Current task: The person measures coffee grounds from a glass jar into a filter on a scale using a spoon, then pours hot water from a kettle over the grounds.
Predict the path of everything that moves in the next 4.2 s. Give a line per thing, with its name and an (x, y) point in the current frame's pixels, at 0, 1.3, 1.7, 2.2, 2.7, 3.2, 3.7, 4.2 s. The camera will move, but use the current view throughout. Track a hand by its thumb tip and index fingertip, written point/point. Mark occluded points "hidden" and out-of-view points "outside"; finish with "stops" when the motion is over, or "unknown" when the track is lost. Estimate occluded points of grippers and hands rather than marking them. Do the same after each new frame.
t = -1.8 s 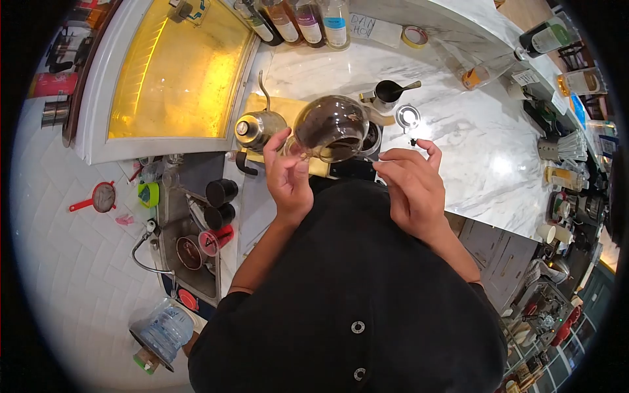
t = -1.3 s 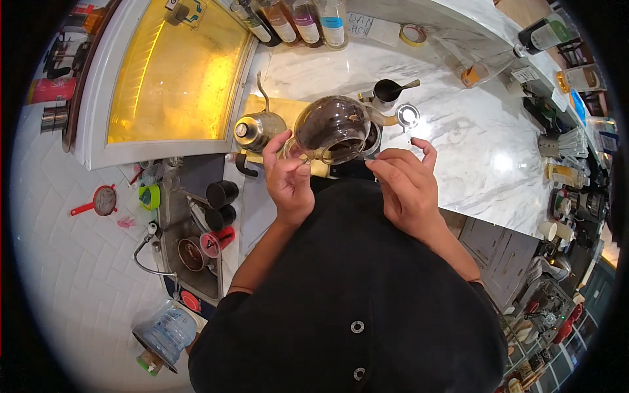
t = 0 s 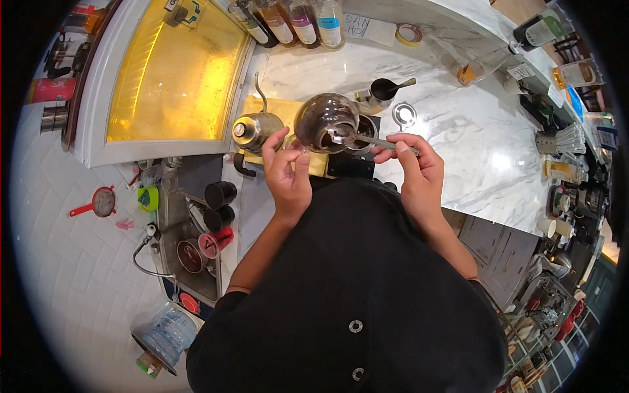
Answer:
glass teapot of coffee grounds: (326, 123) (322, 123) (324, 124) (326, 124) (328, 127) (336, 130) (317, 121) (313, 120)
metal spoon: (371, 140) (359, 152) (355, 153) (354, 152) (353, 153) (366, 148) (388, 135) (384, 127)
left hand: (308, 154)/(305, 156) (294, 158)/(295, 158) (302, 161)/(299, 163) (304, 164)/(300, 161) (304, 165)/(302, 162) (311, 160)/(311, 160) (298, 149)/(299, 152) (294, 148)/(296, 152)
right hand: (398, 144)/(385, 139) (381, 172)/(372, 161) (379, 174)/(368, 161) (377, 172)/(368, 159) (382, 168)/(368, 160) (393, 150)/(378, 145) (419, 142)/(406, 137) (404, 149)/(398, 139)

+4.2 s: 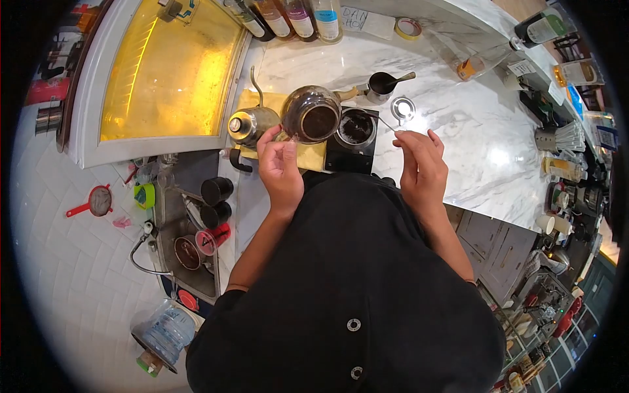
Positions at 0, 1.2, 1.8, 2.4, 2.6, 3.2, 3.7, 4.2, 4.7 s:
glass teapot of coffee grounds: (311, 114) (327, 125) (321, 126) (330, 118) (327, 114) (315, 84) (315, 85) (317, 85) (323, 80)
metal spoon: (383, 122) (348, 153) (342, 153) (346, 140) (351, 130) (383, 131) (374, 122) (336, 123) (337, 111)
left hand: (291, 143)/(293, 147) (300, 159)/(300, 158) (294, 159)/(295, 160) (308, 152)/(304, 152) (306, 146)/(302, 148) (288, 111)/(290, 115) (284, 109)/(286, 114) (276, 110)/(282, 112) (286, 107)/(286, 109)
right hand: (404, 144)/(398, 134) (376, 170)/(363, 159) (370, 170)/(354, 161) (378, 143)/(361, 139) (382, 138)/(365, 130) (400, 146)/(393, 135) (394, 159)/(389, 142) (354, 155)/(340, 134) (358, 144)/(342, 122)

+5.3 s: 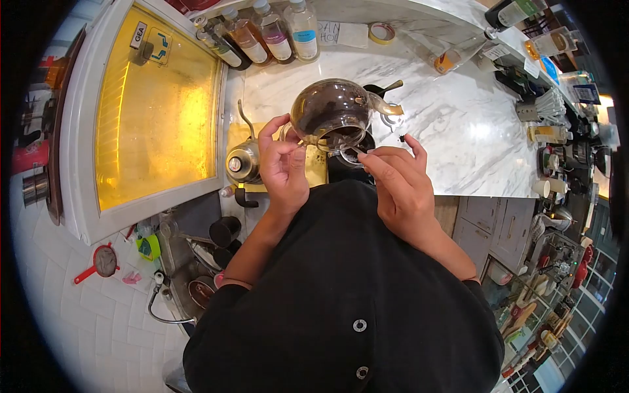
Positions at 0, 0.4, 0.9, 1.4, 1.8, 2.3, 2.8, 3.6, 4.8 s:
metal spoon: (352, 147) (360, 145) (361, 142) (358, 146) (357, 146) (369, 139) (389, 148) (378, 147) (354, 142)
left hand: (300, 148)/(299, 148) (307, 148)/(304, 148) (307, 147)/(303, 148) (308, 150)/(303, 150) (315, 148)/(310, 150) (309, 142)/(306, 144) (301, 136)/(299, 140) (303, 140)/(301, 143) (309, 148)/(306, 149)
right hand: (376, 175)/(362, 158) (384, 172)/(370, 156) (385, 169)/(371, 153) (381, 170)/(369, 154) (379, 159)/(368, 149) (395, 148)/(381, 139) (413, 161)/(404, 153) (403, 172)/(400, 160) (375, 166)/(365, 151)

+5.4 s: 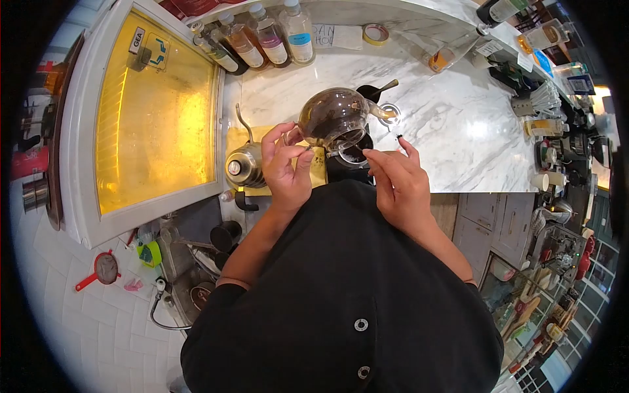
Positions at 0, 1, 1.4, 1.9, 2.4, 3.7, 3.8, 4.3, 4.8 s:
metal spoon: (356, 146) (375, 138) (384, 146) (389, 146) (367, 148) (357, 147) (358, 147) (359, 150) (357, 145)
left hand: (312, 152)/(307, 151) (311, 145)/(306, 144) (305, 142)/(302, 142) (308, 143)/(305, 143) (309, 155)/(305, 153) (311, 153)/(307, 152) (311, 153)/(307, 153) (313, 155)/(308, 153) (324, 152)/(317, 150)
right hand: (374, 166)/(367, 154) (402, 144)/(389, 140) (407, 155)/(398, 149) (413, 162)/(408, 153) (384, 164)/(378, 153) (378, 168)/(368, 154) (379, 169)/(369, 155) (376, 169)/(370, 155) (383, 150)/(370, 147)

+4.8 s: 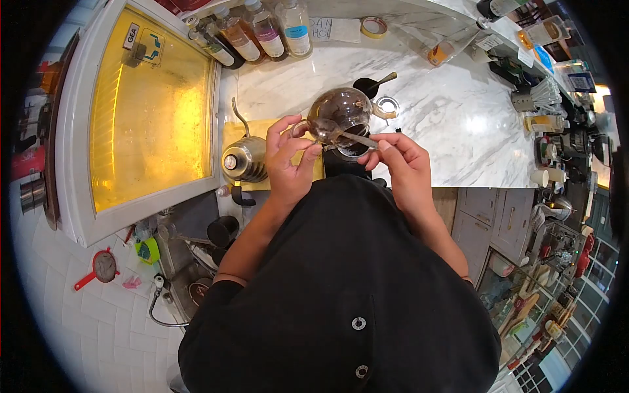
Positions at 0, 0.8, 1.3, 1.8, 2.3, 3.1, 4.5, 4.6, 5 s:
glass teapot of coffee grounds: (340, 117) (316, 103) (317, 107) (324, 117) (298, 109) (298, 101) (300, 95) stops
metal spoon: (354, 138) (381, 131) (384, 129) (348, 129) (306, 90) stops
left hand: (321, 145)/(313, 143) (299, 133)/(297, 133) (299, 136)/(296, 136) (295, 144)/(300, 145) (279, 128)/(285, 131) (282, 112)/(287, 116) (301, 185)/(296, 183) (301, 199)/(297, 197) (292, 246)/(290, 243)
right hand: (381, 143)/(368, 139) (404, 141)/(396, 136) (410, 150)/(404, 139) (368, 146)/(372, 121) (420, 154)/(428, 134) (408, 164)/(415, 146) (414, 171)/(414, 151) (410, 175)/(409, 155) (346, 198)/(339, 185)

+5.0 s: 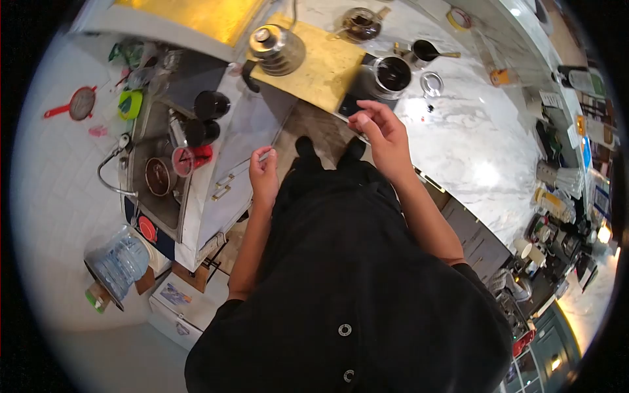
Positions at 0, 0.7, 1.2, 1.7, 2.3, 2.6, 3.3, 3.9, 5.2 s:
steel gooseneck kettle: (276, 49) (277, 47) (283, 53) (293, 74) (416, 151) (444, 164) (433, 178) (428, 184) (444, 189)
left hand: (271, 151)/(270, 148) (230, 176)/(233, 173) (231, 164)/(234, 161) (243, 148)/(245, 144) (297, 110)/(293, 104) (316, 86)/(309, 71) (329, 86)/(325, 58) stops
right hand: (359, 119)/(357, 105) (242, 65)/(243, 78) (258, 70)/(266, 70) (284, 111)/(297, 103) (439, 208)/(463, 206) (460, 211)/(477, 212) (438, 208)/(453, 208) (428, 210)/(442, 212) (445, 218)/(458, 220)

